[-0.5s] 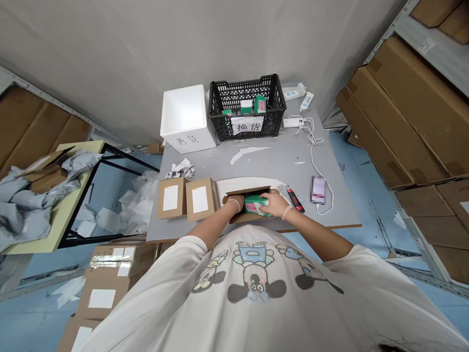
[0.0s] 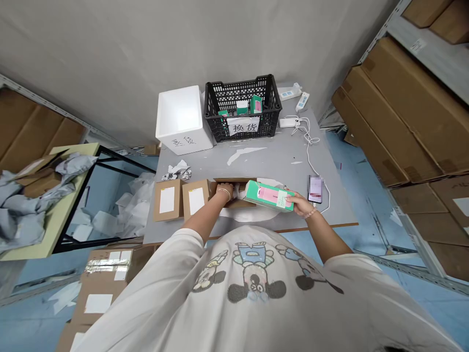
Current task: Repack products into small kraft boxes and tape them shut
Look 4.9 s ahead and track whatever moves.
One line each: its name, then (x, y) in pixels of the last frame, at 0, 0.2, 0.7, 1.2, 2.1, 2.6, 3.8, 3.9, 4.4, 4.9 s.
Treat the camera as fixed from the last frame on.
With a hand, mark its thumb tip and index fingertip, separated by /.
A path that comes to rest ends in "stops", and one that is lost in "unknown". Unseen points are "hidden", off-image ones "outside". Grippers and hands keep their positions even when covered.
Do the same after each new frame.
crumpled packing paper: (239, 192) (230, 187) stops
left hand: (233, 198)/(232, 189) (228, 188)/(224, 183) (267, 218)/(262, 190) (272, 215)/(266, 200) (275, 211)/(264, 194) (268, 202)/(262, 195) (260, 204)/(261, 189) (262, 204)/(261, 190) (274, 211)/(271, 194) (274, 213)/(272, 195)
right hand: (285, 200)/(278, 193) (285, 201)/(276, 196) (276, 207)/(266, 203) (279, 198)/(275, 197) (282, 183)/(276, 188) (278, 184)/(278, 182) (279, 200)/(278, 189) (282, 200)/(281, 188) (274, 208)/(278, 197) (276, 206)/(276, 196)

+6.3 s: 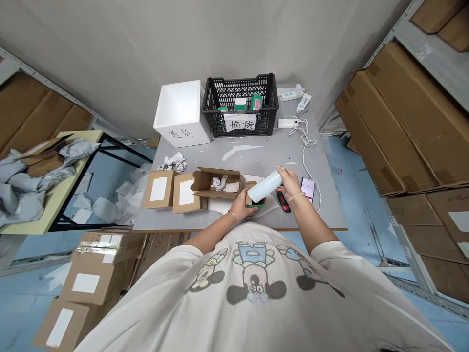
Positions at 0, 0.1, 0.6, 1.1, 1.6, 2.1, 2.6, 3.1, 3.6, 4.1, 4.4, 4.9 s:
green and pink product box: (256, 200) (256, 200) (255, 196) (254, 197) (255, 199) (257, 200) (258, 199) (258, 196) (254, 199) (255, 201) (258, 202) (251, 139)
pale blue bottle with silver cap: (265, 187) (265, 188) (258, 194) (257, 198) (258, 199) (257, 202) hidden hidden hidden hidden hidden hidden
left hand: (257, 210)/(250, 188) (257, 210)/(250, 188) (260, 209)/(252, 188) (259, 210)/(252, 191) (258, 210)/(252, 191) (260, 212)/(253, 192) (257, 210)/(251, 194) (254, 209)/(254, 200) (256, 209)/(250, 197) (252, 205)/(252, 204) (256, 211)/(254, 204) (223, 170)/(219, 159)
right hand: (278, 167)/(279, 172) (273, 169)/(279, 173) (256, 203)/(259, 190) (254, 207)/(257, 193) (257, 204)/(260, 191) (259, 206)/(261, 201) (264, 201)/(267, 191) (266, 185)/(261, 185) (258, 207)/(253, 205) (257, 214)/(259, 193) (258, 213)/(261, 191) (250, 154)/(255, 143)

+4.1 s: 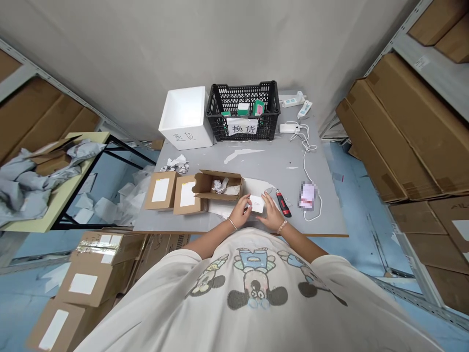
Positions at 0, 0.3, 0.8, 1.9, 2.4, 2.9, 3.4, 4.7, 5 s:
long kraft shipping carton: (219, 186) (219, 186) (220, 187) (227, 196) (231, 195) (246, 199) (246, 200) (246, 205) (245, 205)
green and pink product box: (256, 204) (259, 205) (252, 143) (221, 110) stops
left hand: (252, 208)/(252, 207) (257, 214)/(254, 207) (224, 173)/(221, 162) (195, 182)/(193, 178) (208, 187)/(209, 186) (225, 213)/(227, 199) (229, 181)/(230, 185) (231, 187)/(234, 185) (233, 184)/(236, 179)
right hand: (257, 218)/(260, 196) (259, 216)/(261, 195) (251, 157)/(256, 147) (221, 112)/(228, 112) (240, 187)/(242, 181) (266, 217)/(263, 198) (262, 184)/(260, 184) (257, 189)/(254, 184) (252, 187)/(252, 183)

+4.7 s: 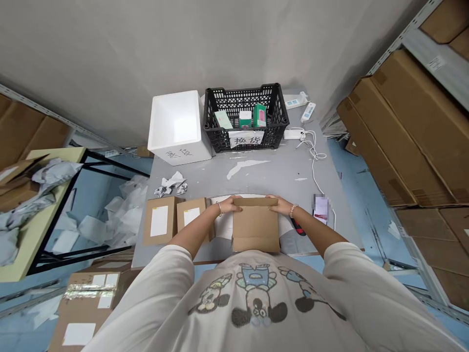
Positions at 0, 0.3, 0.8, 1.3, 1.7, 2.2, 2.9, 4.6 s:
long kraft shipping carton: (256, 224) (255, 224) (254, 209) (255, 208) (254, 208) (254, 213) (251, 212) (259, 218)
left hand: (241, 211)/(244, 207) (244, 209)/(245, 201) (240, 217)/(234, 186) (228, 211)/(235, 193) (246, 207)/(247, 197) (242, 202)/(242, 201) (243, 210)/(219, 189) (236, 220)/(234, 217)
right hand: (269, 210)/(264, 203) (265, 209)/(262, 202) (269, 213)/(266, 202) (283, 208)/(272, 196) (265, 202)/(264, 189) (268, 209)/(270, 202) (270, 207)/(274, 207) (275, 231)/(278, 224)

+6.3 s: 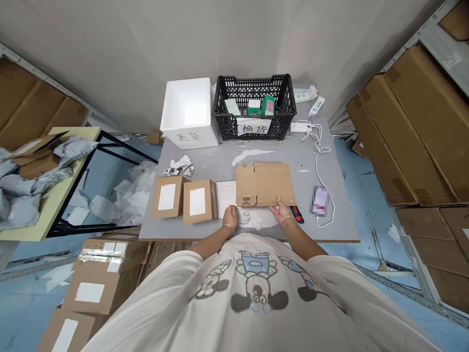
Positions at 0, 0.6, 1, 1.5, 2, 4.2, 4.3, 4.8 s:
long kraft shipping carton: (265, 185) (262, 184) (256, 177) (241, 178) (209, 180) hidden hidden hidden
crumpled packing paper: (245, 217) (190, 189) (160, 173) (128, 157) hidden hidden hidden hidden
left hand: (235, 207)/(237, 206) (252, 222)/(255, 221) (239, 206)/(242, 205) (180, 162)/(181, 162) (168, 159)/(179, 161) (92, 215)/(86, 220) (96, 216)/(88, 221) (186, 207)/(185, 198)
right hand: (278, 195)/(276, 196) (278, 194)/(277, 196) (273, 187)/(272, 188) (256, 192)/(258, 191) (224, 187)/(229, 185) (218, 167)/(221, 165) (217, 170)/(220, 168) (211, 194)/(220, 191)

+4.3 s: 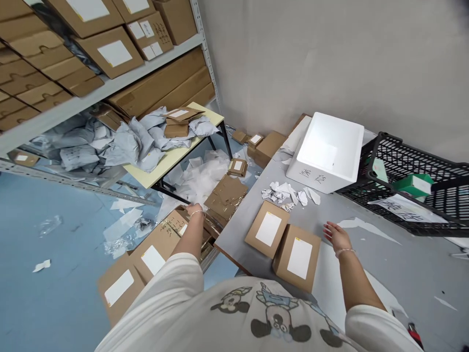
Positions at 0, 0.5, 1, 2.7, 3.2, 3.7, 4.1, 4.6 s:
small taped kraft box with white label: (298, 258) (300, 258) (313, 262) (374, 311) (381, 321) (409, 330) (392, 325) (397, 334)
left hand: (202, 202)/(195, 203) (288, 255)/(288, 242) (301, 268)/(297, 254) (361, 320)/(342, 292) (366, 279)/(359, 285) (378, 297)/(367, 295) (364, 306)/(356, 293) (381, 291)/(379, 301)
right hand: (327, 226)/(328, 224) (313, 253)/(317, 250) (316, 265)/(318, 258) (372, 323)/(362, 315) (399, 316)/(379, 304) (423, 333)/(405, 325) (401, 334)/(388, 316) (430, 320)/(396, 313)

